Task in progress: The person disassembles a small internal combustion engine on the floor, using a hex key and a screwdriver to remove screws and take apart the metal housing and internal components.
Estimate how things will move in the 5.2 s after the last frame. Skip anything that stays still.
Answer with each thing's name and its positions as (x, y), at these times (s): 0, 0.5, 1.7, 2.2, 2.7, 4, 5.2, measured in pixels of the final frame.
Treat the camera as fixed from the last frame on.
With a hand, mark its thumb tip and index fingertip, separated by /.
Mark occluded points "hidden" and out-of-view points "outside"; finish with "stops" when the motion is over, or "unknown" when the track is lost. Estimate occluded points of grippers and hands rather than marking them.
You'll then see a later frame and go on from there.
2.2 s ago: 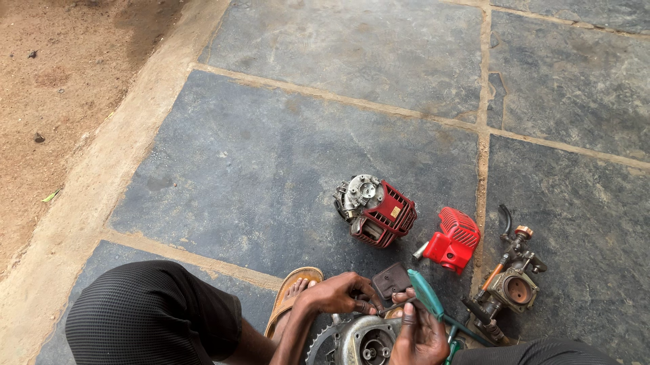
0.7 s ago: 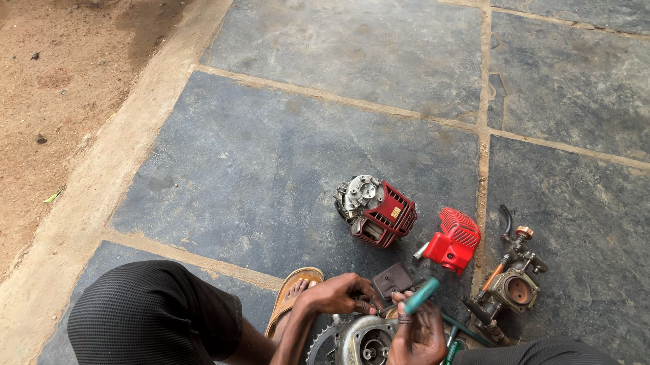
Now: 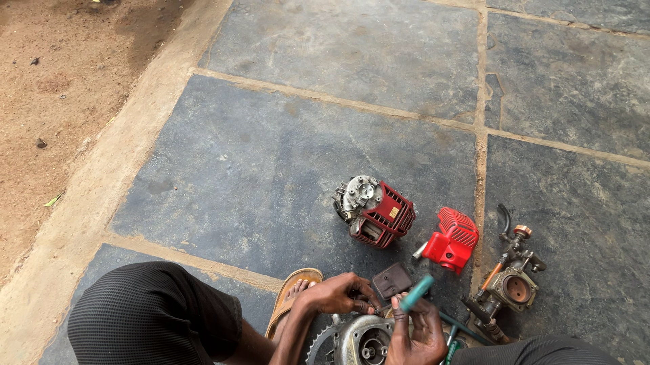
teal T-handle hex key: (415, 294) (414, 287) (411, 294) (408, 293) (415, 288) (411, 297) outside
grey metal engine housing: (366, 343) (365, 343) (362, 342) (362, 343) (360, 344) (361, 349) (384, 322)
left hand: (371, 316)/(378, 310) (371, 317)/(378, 310) (370, 315)/(378, 309) (370, 313)/(377, 308) (371, 315)/(377, 309) (369, 309)/(375, 304) (353, 286)/(361, 276)
right hand: (396, 304)/(405, 297) (389, 300)/(398, 296) (392, 306)/(399, 294) (387, 302)/(395, 294) (389, 301)/(397, 290) (392, 305)/(397, 296) outside

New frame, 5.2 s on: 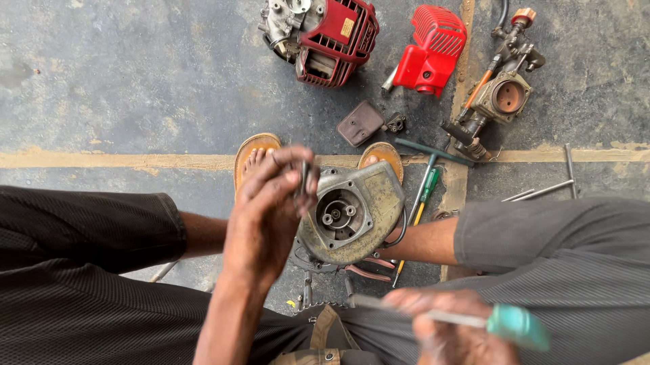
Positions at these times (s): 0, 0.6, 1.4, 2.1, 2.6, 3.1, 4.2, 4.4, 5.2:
teal T-handle hex key: (503, 323) (504, 277) (487, 275) (513, 330) outside (519, 313) (485, 295) stops
grey metal engine housing: (350, 213) (334, 205) (346, 203) (342, 206) (337, 206) (334, 200) stops
left hand: (295, 181)/(307, 161) (344, 280)/(375, 246) (354, 270)/(376, 249) (347, 270)/(372, 243) (341, 276)/(373, 245) (344, 267)/(367, 248) stops
right hand: (443, 333)/(428, 296) (443, 263)/(457, 255) (435, 263)/(448, 252) (500, 320)/(517, 306) (486, 354)/(512, 337) (444, 308)/(482, 289) (425, 283)/(451, 262) stops

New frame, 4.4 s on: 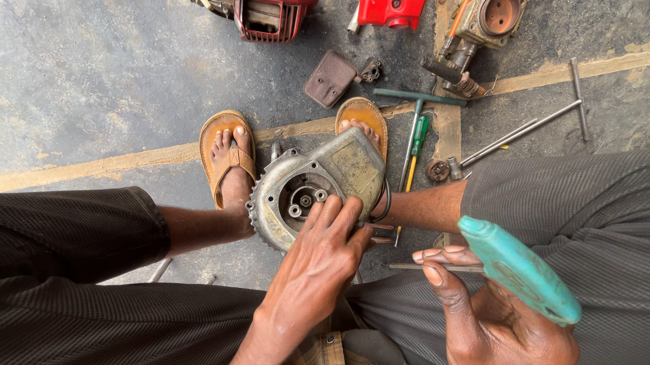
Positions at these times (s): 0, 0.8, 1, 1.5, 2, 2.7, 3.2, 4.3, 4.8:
teal T-handle hex key: (508, 269) (508, 271) (502, 273) (578, 279) hidden hidden hidden hidden hidden
grey metal engine housing: (318, 187) (320, 186) (320, 186) (320, 188) (324, 186) (323, 191) (326, 191) (337, 191) (332, 191)
left hand: (341, 256)/(364, 226) (342, 256)/(365, 230) (345, 258)/(365, 234) (345, 257)/(365, 235) (350, 258)/(367, 235) (364, 259)/(364, 242) (352, 265)/(366, 232) (349, 267)/(371, 236) (357, 263)/(369, 235)
right hand: (434, 265)/(459, 239) (434, 263)/(461, 243) (435, 261)/(455, 247) (474, 267)/(494, 258) (364, 326)/(353, 310) outside outside/(294, 363) unknown

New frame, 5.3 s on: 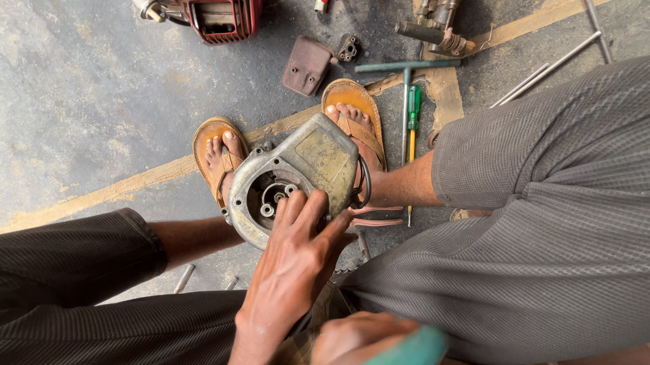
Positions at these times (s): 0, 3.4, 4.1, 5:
teal T-handle hex key: (411, 351) hidden (387, 275) (379, 275)
grey metal engine housing: (294, 180) (330, 191) stops
left hand: (334, 248)/(348, 212) (301, 303)/(283, 284) (312, 289)/(288, 282) (312, 288)/(289, 280)
right hand: outside/(310, 364) (296, 243)/(294, 228) (340, 289)/(334, 275) (332, 281)/(325, 268)

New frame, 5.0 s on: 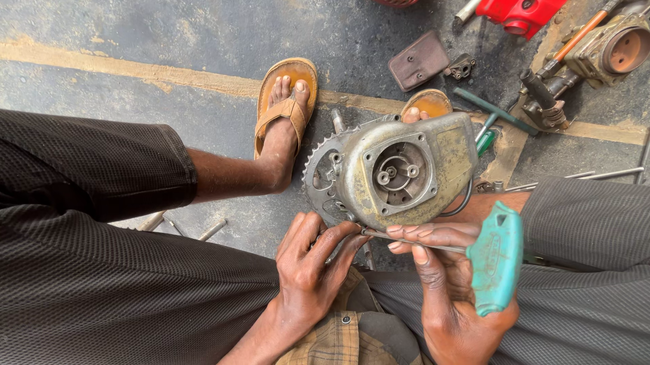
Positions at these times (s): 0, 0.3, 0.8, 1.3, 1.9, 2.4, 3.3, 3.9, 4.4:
teal T-handle hex key: (490, 255) (468, 290) (435, 317) (445, 300) (430, 302) (423, 334) (435, 321) (442, 320) (437, 323)
right hand: (421, 243)/(426, 228) (405, 249)/(416, 242) (400, 273)/(403, 258) (378, 260)/(394, 244) (387, 273)/(398, 255) (385, 306)/(422, 274) (408, 307)/(450, 253) (372, 275)/(411, 267) (375, 260)/(402, 255)

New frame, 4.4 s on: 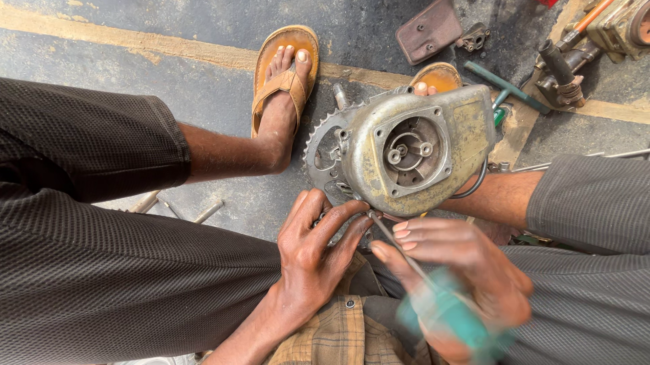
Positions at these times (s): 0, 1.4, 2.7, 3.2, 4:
teal T-handle hex key: (449, 312) (548, 248) (500, 304) (455, 298) (439, 272)
left hand: (367, 226)/(361, 203) (366, 228)/(362, 204) (371, 233)/(368, 212) (382, 246)/(388, 213) (367, 237)/(381, 216)
right hand: (382, 246)/(412, 240) (436, 231)/(458, 224) (433, 298)/(485, 235) (456, 326)/(410, 273) (475, 339)/(466, 230)

